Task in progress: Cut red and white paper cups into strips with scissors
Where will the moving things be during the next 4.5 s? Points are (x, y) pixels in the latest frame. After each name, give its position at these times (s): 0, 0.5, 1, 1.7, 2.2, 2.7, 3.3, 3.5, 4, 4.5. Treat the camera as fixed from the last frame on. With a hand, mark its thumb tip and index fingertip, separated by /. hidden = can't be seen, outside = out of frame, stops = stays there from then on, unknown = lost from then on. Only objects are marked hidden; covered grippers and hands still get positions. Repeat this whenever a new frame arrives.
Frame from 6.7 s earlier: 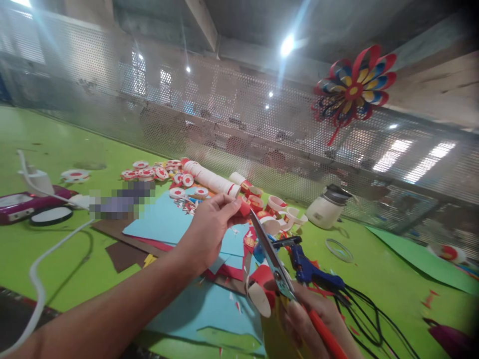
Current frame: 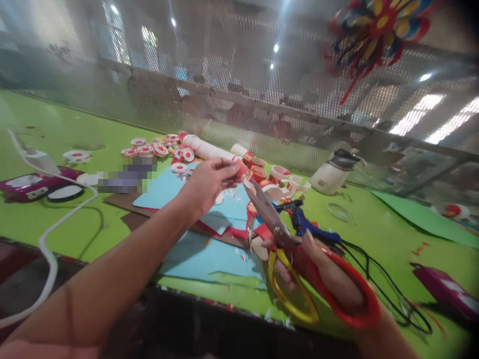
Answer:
large scissors with red and yellow handles: hidden (313, 229) (282, 201) (292, 183) (283, 222) (278, 227) stops
small red and white paper piece: (240, 171) (241, 169) (197, 136) (228, 153) (244, 159) (255, 166) (254, 173) stops
cut-open red and white paper cup: (262, 242) (270, 240) (264, 211) (266, 192) (276, 191) stops
left hand: (243, 168)/(241, 168) (242, 167)/(239, 166) (198, 133)/(193, 136) (232, 151)/(224, 153) (249, 157)/(243, 157) (256, 165)/(253, 165) (257, 174)/(254, 175) stops

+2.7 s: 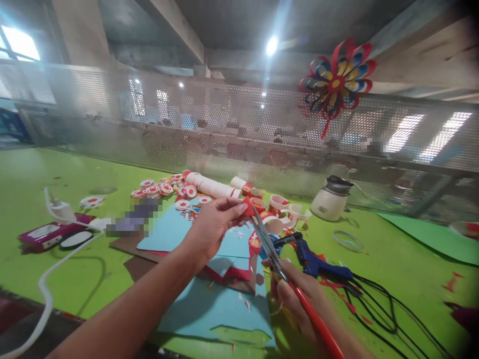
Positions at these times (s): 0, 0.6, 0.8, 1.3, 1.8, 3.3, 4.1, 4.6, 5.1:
small red and white paper piece: (249, 206) (249, 213) stops
left hand: (249, 206)/(247, 205) (251, 213)/(249, 215) (251, 214)/(248, 216) (252, 216)/(249, 218) (252, 215)/(248, 217) (250, 215)/(249, 219) (252, 217)/(251, 223) (251, 216)/(250, 223) (249, 214)/(248, 221)
right hand: (276, 281)/(260, 269) (277, 282)/(259, 269) (275, 283)/(258, 267) (268, 282)/(257, 265) (270, 282)/(258, 268) (277, 280)/(271, 304) (273, 283)/(257, 277) (279, 293)/(257, 278) (286, 279)/(266, 269)

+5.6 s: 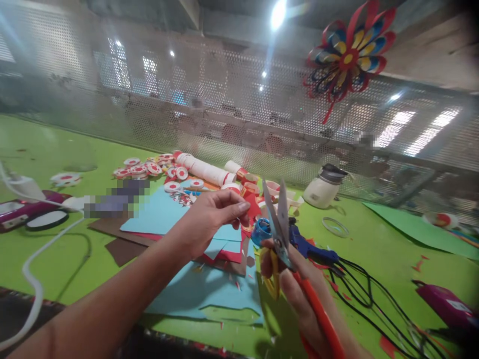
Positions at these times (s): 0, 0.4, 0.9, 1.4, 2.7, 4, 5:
large scissors with red and yellow handles: (283, 250) (276, 258) (334, 243) (334, 260) (292, 247) (266, 260) (265, 260)
small red and white paper piece: (251, 206) (249, 204) (276, 260) (284, 286) (266, 270) (233, 190) (236, 196)
left hand: (252, 206)/(247, 215) (250, 204)/(246, 212) (271, 253)/(269, 259) (283, 282)/(276, 283) (269, 259)/(264, 266) (236, 190)/(231, 196) (241, 196)/(239, 204)
right hand: (279, 271)/(265, 250) (274, 273)/(257, 254) (297, 260)/(300, 230) (294, 279)/(298, 245) (278, 270)/(266, 236) (265, 278)/(247, 257) (265, 276)/(248, 262)

